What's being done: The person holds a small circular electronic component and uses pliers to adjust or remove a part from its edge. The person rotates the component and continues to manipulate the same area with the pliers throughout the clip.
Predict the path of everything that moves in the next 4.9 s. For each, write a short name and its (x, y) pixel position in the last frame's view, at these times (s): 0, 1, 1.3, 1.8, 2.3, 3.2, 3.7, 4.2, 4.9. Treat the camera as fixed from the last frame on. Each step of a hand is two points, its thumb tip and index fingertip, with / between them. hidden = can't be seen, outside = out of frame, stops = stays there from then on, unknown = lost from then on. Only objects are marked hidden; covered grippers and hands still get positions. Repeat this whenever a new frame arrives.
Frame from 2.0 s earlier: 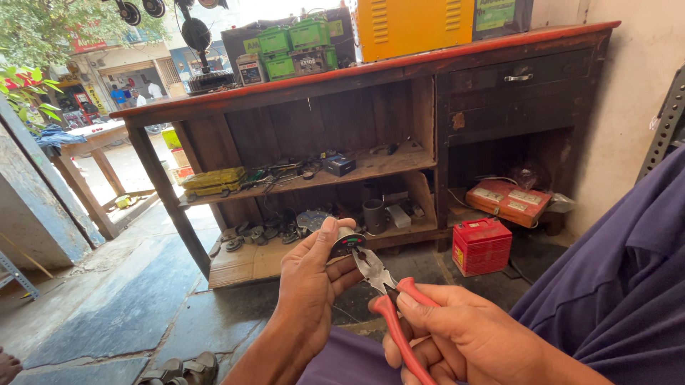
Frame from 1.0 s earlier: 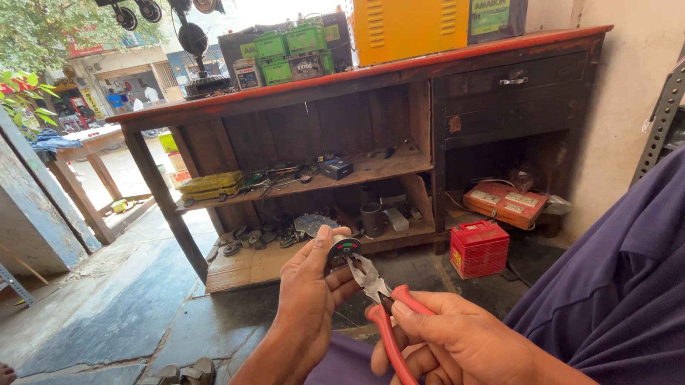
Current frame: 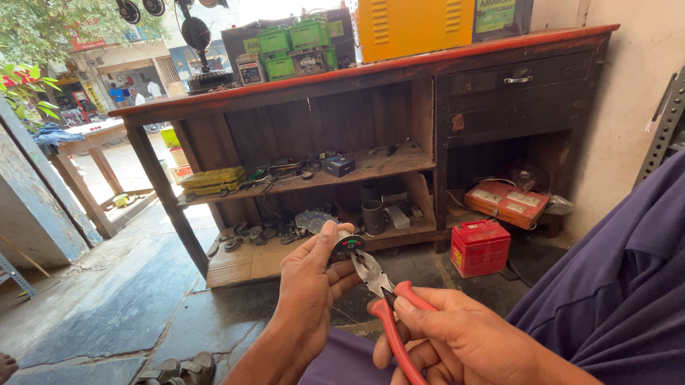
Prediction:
small round black-faced gauge: (346, 246) (345, 246) (344, 241) (339, 233) (344, 231) (352, 239) (356, 245) (348, 240) (354, 245)
red-handled pliers: (391, 298) (392, 297) (393, 292) (392, 295) (393, 294) (400, 297) (410, 295) (394, 297) (401, 303)
left hand: (328, 224)/(353, 230) (326, 225)/(350, 232) (324, 224)/(348, 225) (311, 220)/(338, 216) (314, 219)/(343, 216) (330, 221)/(354, 225) (339, 227)/(355, 233) (325, 223)/(351, 228) (338, 225)/(357, 233)
right hand: (399, 295)/(377, 314) (402, 298)/(382, 314) (401, 290)/(378, 305) (405, 298)/(377, 309) (404, 296)/(378, 308) (403, 294)/(389, 315) (420, 313)/(418, 288) (398, 295)/(378, 309) (398, 316)/(400, 325)

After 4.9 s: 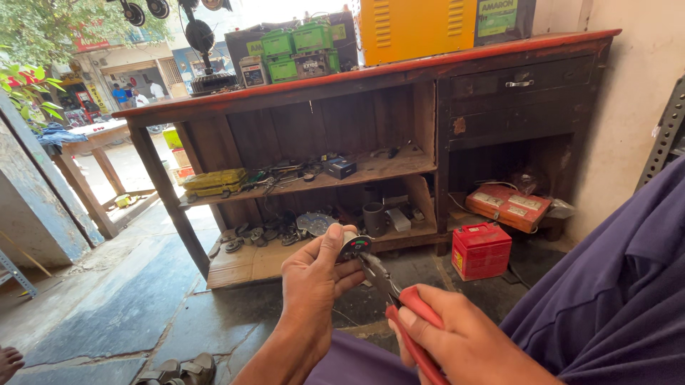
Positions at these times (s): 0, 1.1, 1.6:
right hand: (397, 317)/(399, 326) (396, 299)/(383, 315) (397, 301)/(383, 316)

